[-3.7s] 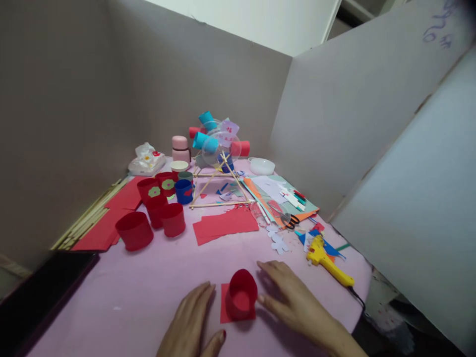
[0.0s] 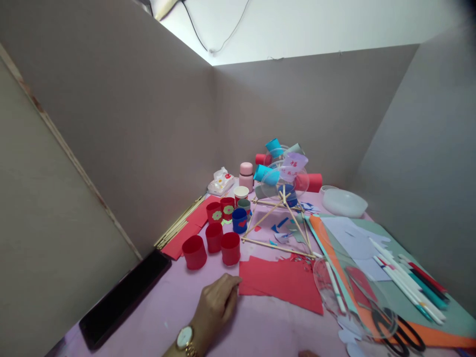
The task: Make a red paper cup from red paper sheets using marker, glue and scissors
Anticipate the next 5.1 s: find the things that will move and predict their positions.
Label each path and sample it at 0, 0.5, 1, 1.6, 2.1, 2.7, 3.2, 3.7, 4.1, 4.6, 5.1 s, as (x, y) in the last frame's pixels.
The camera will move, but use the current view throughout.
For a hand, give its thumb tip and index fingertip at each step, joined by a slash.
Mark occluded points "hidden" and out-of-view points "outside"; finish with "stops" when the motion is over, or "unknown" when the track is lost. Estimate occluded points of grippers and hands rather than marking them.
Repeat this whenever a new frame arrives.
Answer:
red paper cup with square base: outside outside outside outside (270, 355) (280, 324) (270, 320) (269, 323) (276, 334) (275, 331) (272, 325)
left hand: (232, 289)/(243, 285) (240, 291)/(247, 286) (244, 308)/(255, 308) (247, 309)/(256, 304) (256, 313)/(266, 323) (271, 297)/(269, 317) unknown

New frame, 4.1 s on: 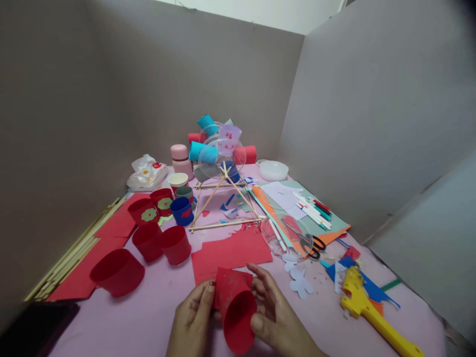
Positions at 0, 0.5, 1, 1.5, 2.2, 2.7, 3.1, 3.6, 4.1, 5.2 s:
red paper cup with square base: (237, 310) (235, 308) (232, 305) (230, 300) (237, 308) (243, 298) (239, 301) (237, 309) (241, 317) (220, 305)
left hand: (221, 282)/(228, 286) (218, 321)/(214, 262) (218, 304)/(213, 261) (213, 292)/(214, 263) (215, 298)/(224, 266) (212, 302)/(224, 265) (234, 348)/(225, 267) (247, 351)/(232, 268) outside/(234, 275) (200, 299)/(208, 265)
right hand: (257, 327)/(245, 267) (256, 339)/(247, 265) (253, 337)/(247, 265) (255, 304)/(246, 267) (257, 273)/(253, 297) (254, 275)/(254, 293) (250, 279)/(252, 298) (248, 286)/(248, 306) (245, 294)/(250, 308) (253, 283)/(242, 296)

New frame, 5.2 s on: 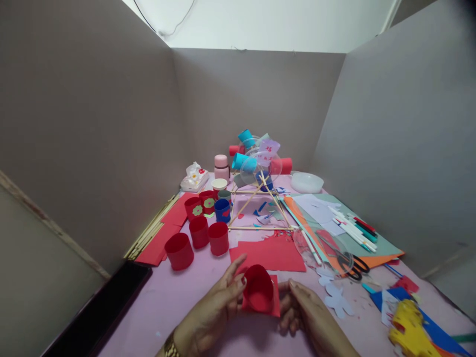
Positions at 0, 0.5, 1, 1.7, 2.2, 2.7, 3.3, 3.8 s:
red paper cup with square base: (259, 291) (261, 286) (271, 304) (267, 301) (250, 272) (250, 271) stops
black-handled scissors: (348, 262) (348, 262) (348, 262) (348, 262) (347, 257) (346, 253) (385, 260) (349, 252)
left hand: (246, 277)/(247, 256) (246, 270)/(268, 276) (255, 288)/(261, 268) (256, 286)/(254, 261) (240, 264)/(240, 249) (244, 271)/(242, 245) (242, 266)/(244, 248) (239, 262)/(244, 248)
right hand: (289, 279)/(276, 292) (286, 278)/(278, 297) (282, 282)/(282, 302) (282, 276)/(281, 295) (348, 245)/(339, 243) (344, 256)/(345, 249) (385, 265)/(384, 254) (350, 250)/(342, 254)

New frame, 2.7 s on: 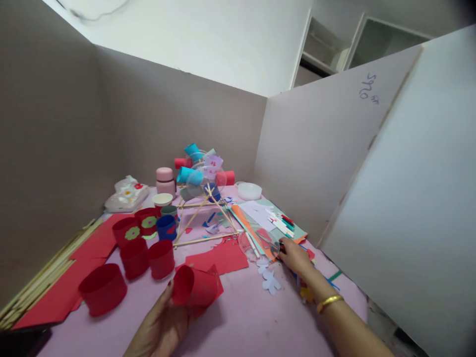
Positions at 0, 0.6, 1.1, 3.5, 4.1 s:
red paper cup with square base: (196, 287) (196, 285) (195, 285) (196, 294) (197, 298)
black-handled scissors: (277, 247) (298, 245) (273, 244) (229, 300) (234, 300)
left hand: (189, 288)/(188, 264) (187, 284)/(190, 265) (184, 281)/(190, 266) (175, 296)/(175, 266) (177, 303)/(181, 264)
right hand: (276, 250)/(277, 244) (299, 249)/(298, 241) (273, 242)/(271, 248) (219, 316)/(225, 314) (219, 320)/(231, 312)

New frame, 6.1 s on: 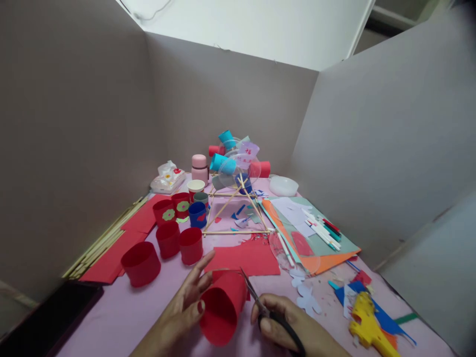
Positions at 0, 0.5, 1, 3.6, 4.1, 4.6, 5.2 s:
red paper cup with square base: (223, 305) (229, 301) (219, 311) hidden (224, 310) (230, 315) (224, 314)
left hand: (200, 296)/(209, 254) (217, 279)/(221, 279) (216, 278)/(211, 297) unknown
right hand: (262, 330)/(254, 329) (262, 319)/(254, 321) (263, 339)/(252, 332) (267, 331)/(250, 327) (263, 334)/(247, 328) (267, 329)/(253, 331) (264, 336)/(268, 334)

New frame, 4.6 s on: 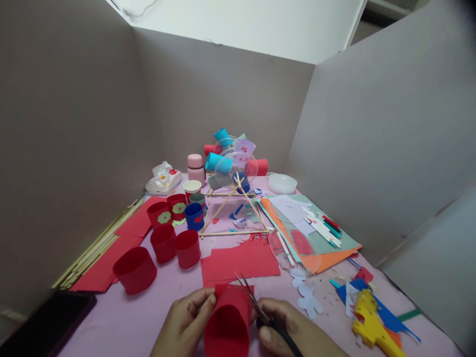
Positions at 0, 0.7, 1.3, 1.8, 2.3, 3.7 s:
red paper cup with square base: (229, 321) (222, 321) (230, 334) (229, 343) outside (284, 356)
black-handled scissors: (262, 316) (268, 318) (274, 288) (274, 298) (263, 313) (282, 280)
small red paper scrap: hidden hidden hidden (257, 296) (245, 319) (236, 295)
left hand: (224, 298)/(227, 312) (224, 294)/(224, 311) (229, 303)/(222, 327) (232, 309)/(226, 329) (235, 328)/(234, 348) (240, 306)/(242, 319)
right hand: (266, 339)/(252, 337) (264, 345)/(269, 340) (267, 304)/(265, 297) (282, 302)/(263, 315) (275, 312)/(257, 346) (273, 311)/(268, 289)

